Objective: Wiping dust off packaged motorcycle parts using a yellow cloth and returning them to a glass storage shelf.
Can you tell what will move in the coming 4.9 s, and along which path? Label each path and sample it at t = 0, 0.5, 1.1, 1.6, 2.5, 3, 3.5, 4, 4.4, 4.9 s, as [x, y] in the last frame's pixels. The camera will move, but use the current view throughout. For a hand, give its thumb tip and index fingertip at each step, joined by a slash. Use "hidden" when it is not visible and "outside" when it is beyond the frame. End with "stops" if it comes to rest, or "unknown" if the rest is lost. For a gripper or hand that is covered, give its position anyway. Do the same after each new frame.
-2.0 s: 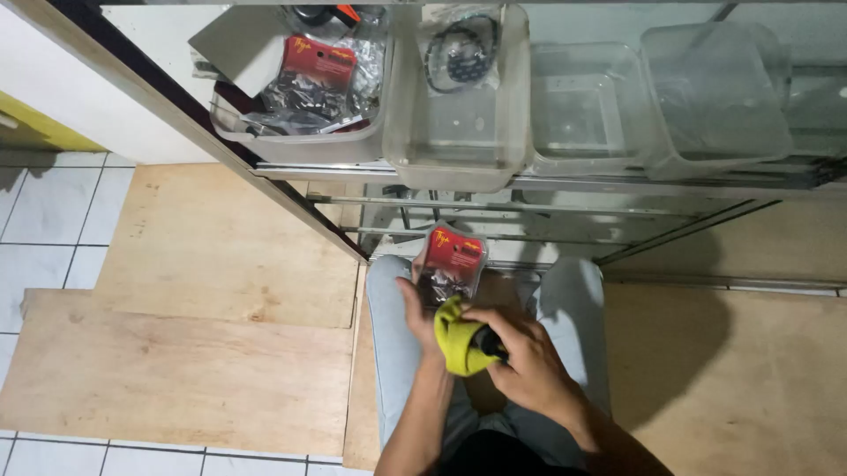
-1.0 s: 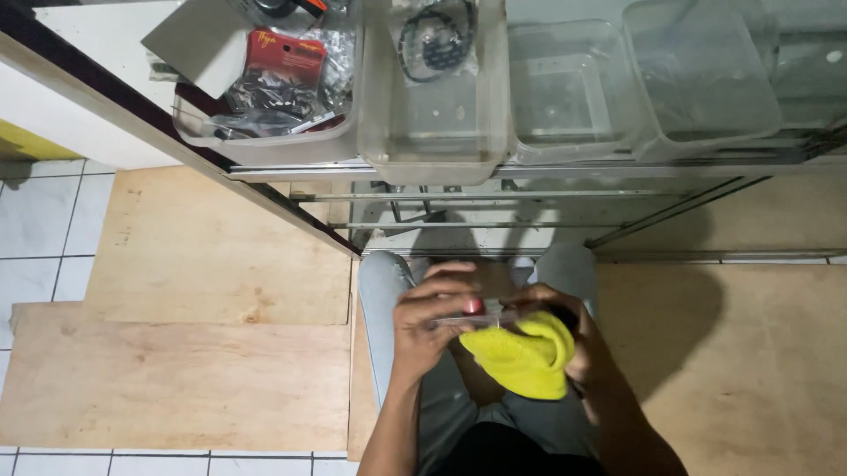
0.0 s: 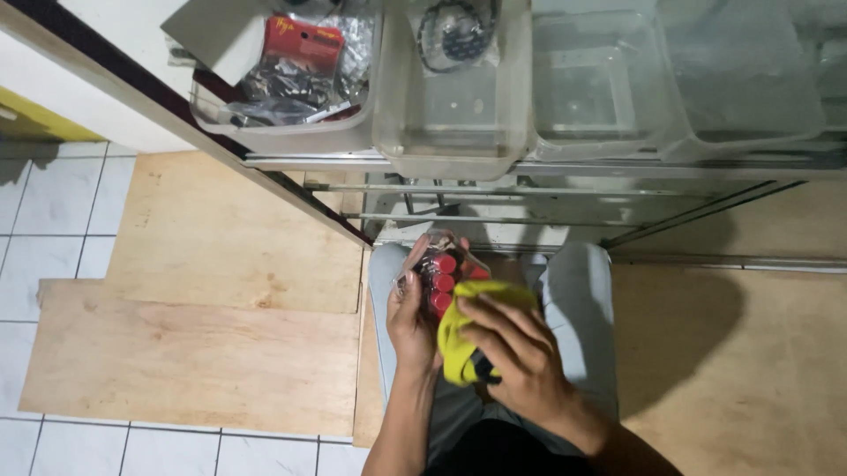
red and clear blister pack of parts: [445, 280] [463, 303] [455, 290] [450, 288] [452, 282] [448, 297] [456, 286] [476, 279] [465, 284] [451, 264]
yellow cloth with dark edging: [474, 331] [536, 306] [492, 309] [493, 302] [491, 374] [511, 324] [496, 306] [515, 338] [558, 283] [514, 355]
left hand: [415, 275]/[429, 233] [443, 294]/[458, 265] [435, 282]/[450, 248] [426, 278]/[439, 242] [415, 268]/[429, 248] [427, 288]/[440, 267] [436, 276]/[452, 251] [443, 298]/[442, 264] [454, 304]/[454, 282] [441, 292]/[440, 270]
right hand: [456, 350]/[462, 329] [539, 313]/[537, 267] [488, 323]/[497, 302] [490, 311]/[504, 292] [497, 375]/[484, 354] [521, 322]/[512, 303] [508, 319]/[497, 297] [524, 339]/[514, 301] [561, 288]/[561, 243] [535, 365]/[512, 324]

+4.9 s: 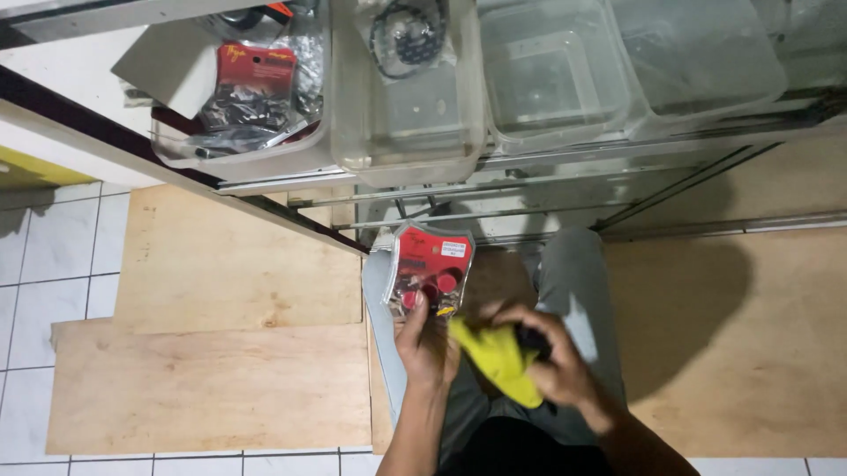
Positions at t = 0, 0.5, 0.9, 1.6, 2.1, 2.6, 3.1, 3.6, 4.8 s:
red and clear blister pack of parts: [430, 271] [469, 292] [446, 267] [441, 270] [436, 276] stops
yellow cloth with dark edging: [500, 357] [532, 337] [528, 281] [482, 301] [496, 305] [488, 310] [480, 305] [484, 311] [526, 321]
left hand: [423, 300]/[420, 278] [440, 339]/[449, 296] [442, 298]/[436, 264] [444, 295]/[443, 281] [437, 302]/[435, 287] [433, 291]/[431, 272] [437, 293]/[435, 271] [441, 293]/[435, 270] [426, 287]/[420, 269]
right hand: [523, 364]/[495, 326] [538, 338]/[502, 313] [544, 302]/[537, 278] [477, 310]/[482, 303] [502, 303]/[511, 279] [491, 315]/[496, 279] [484, 327]/[479, 314] [492, 338]/[485, 323] [533, 321]/[534, 305]

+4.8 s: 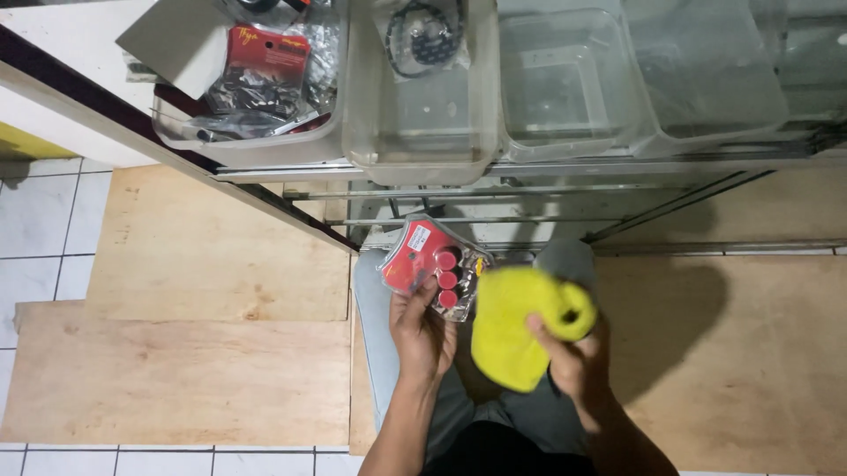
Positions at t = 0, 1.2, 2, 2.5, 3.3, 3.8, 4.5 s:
red and clear blister pack of parts: [435, 268] [447, 274] [489, 357] [466, 340] [445, 275] [451, 268] [460, 275]
yellow cloth with dark edging: [527, 324] [533, 333] [493, 316] [551, 325] [498, 355] [510, 342] [509, 351]
left hand: [428, 285]/[422, 267] [436, 292]/[435, 274] [479, 349]/[493, 335] [461, 343]/[468, 329] [439, 293]/[431, 272] [445, 279]/[446, 270] [453, 287]/[451, 269]
right hand: [534, 324]/[536, 308] [536, 333]/[530, 301] [514, 321]/[491, 279] [562, 334]/[534, 290] [496, 361]/[504, 324] [503, 344]/[509, 310] [508, 344]/[501, 311]

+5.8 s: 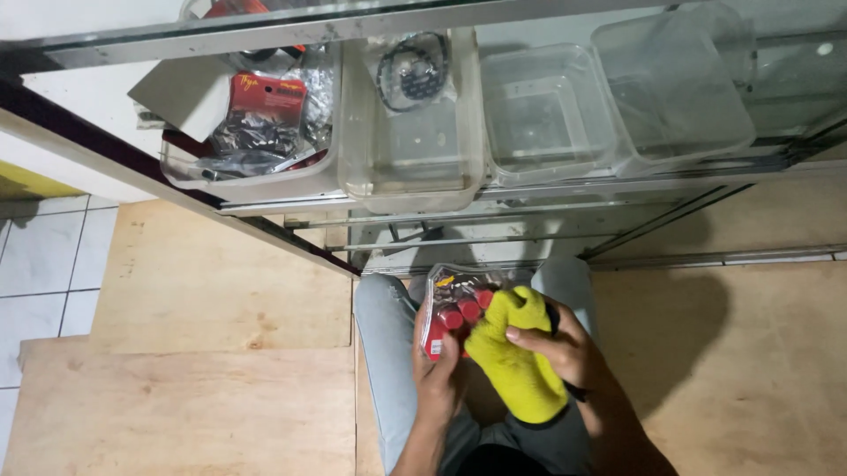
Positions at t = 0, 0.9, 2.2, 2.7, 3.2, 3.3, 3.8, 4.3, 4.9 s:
red and clear blister pack of parts: [461, 311] [445, 305] [440, 299] [447, 305] [459, 321] [451, 307] [458, 320] [451, 315] [461, 317]
yellow cloth with dark edging: [519, 354] [521, 314] [478, 343] [475, 349] [503, 326] [476, 349] [500, 322] [548, 334] [519, 304]
left hand: [456, 337]/[438, 293] [434, 321]/[444, 297] [416, 308]/[432, 297] [418, 308]/[441, 298] [420, 313]/[458, 299] [407, 306]/[456, 298] [417, 316]/[452, 300] [407, 311]/[441, 293] [416, 311]/[447, 301]
right hand: [512, 338]/[499, 314] [525, 300]/[529, 273] [469, 367]/[455, 356] [465, 373]/[455, 360] [497, 359]/[486, 335] [481, 372]/[468, 355] [493, 337]/[497, 317] [547, 355]/[549, 329] [549, 343]/[518, 303]

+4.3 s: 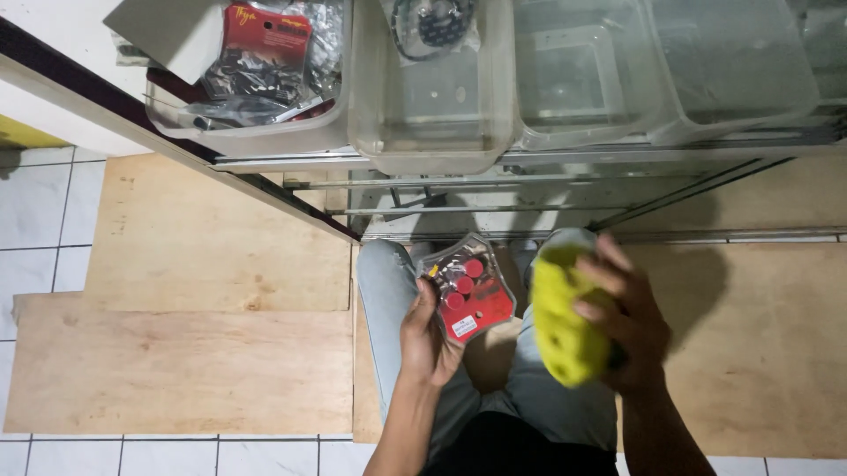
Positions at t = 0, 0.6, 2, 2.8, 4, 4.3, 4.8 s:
red and clear blister pack of parts: [466, 288] [474, 291] [490, 317] [474, 288] [457, 270] [459, 279] [450, 271]
yellow cloth with dark edging: [572, 313] [543, 281] [499, 275] [478, 382] [482, 334] [554, 317] [525, 364]
left hand: [420, 283]/[456, 265] [427, 282]/[459, 273] [451, 299]/[481, 306] [418, 281]/[464, 271] [408, 281]/[452, 268] [409, 285]/[439, 257] [400, 277]/[434, 255]
right hand: [568, 335]/[574, 308] [574, 323]/[541, 279] [525, 308]/[503, 262] [494, 431]/[475, 421] [478, 358]/[472, 338] [566, 366]/[555, 305] [553, 377]/[528, 327]

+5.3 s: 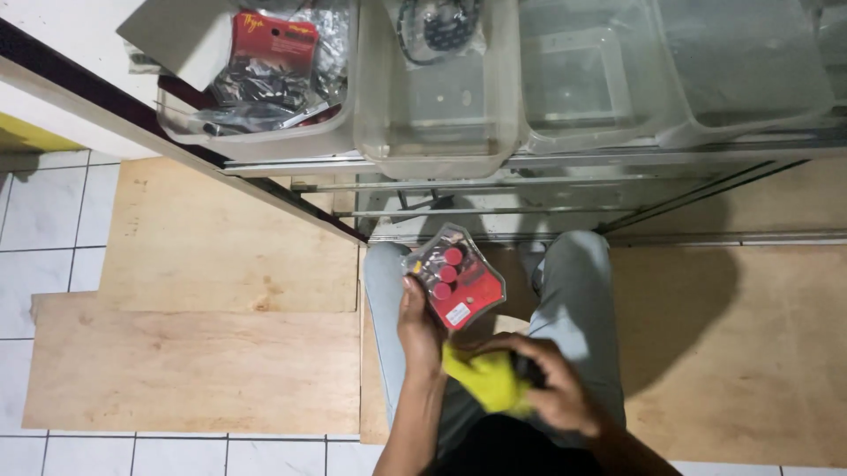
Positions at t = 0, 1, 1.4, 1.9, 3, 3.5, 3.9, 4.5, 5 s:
red and clear blister pack of parts: [454, 278] [487, 323] [435, 298] [452, 283] [450, 288] [462, 295] [466, 277] [470, 303] [436, 263]
yellow cloth with dark edging: [491, 377] [523, 374] [544, 307] [465, 372] [467, 287] [570, 301] [465, 337] [504, 349] [537, 328]
left hand: [404, 282]/[437, 269] [446, 378]/[448, 283] [404, 304]/[401, 247] [396, 291]/[430, 259] [406, 298]/[448, 274] [405, 290]/[447, 251] [418, 290]/[454, 253] [430, 305]/[455, 268] [416, 280]/[416, 247]
right hand: [513, 398]/[481, 347] [525, 368]/[509, 332] [559, 339]/[549, 273] [486, 386]/[462, 347] [466, 304]/[465, 296] [578, 320]/[620, 287] [470, 362]/[469, 319] [518, 349]/[503, 313] [548, 333]/[542, 320]

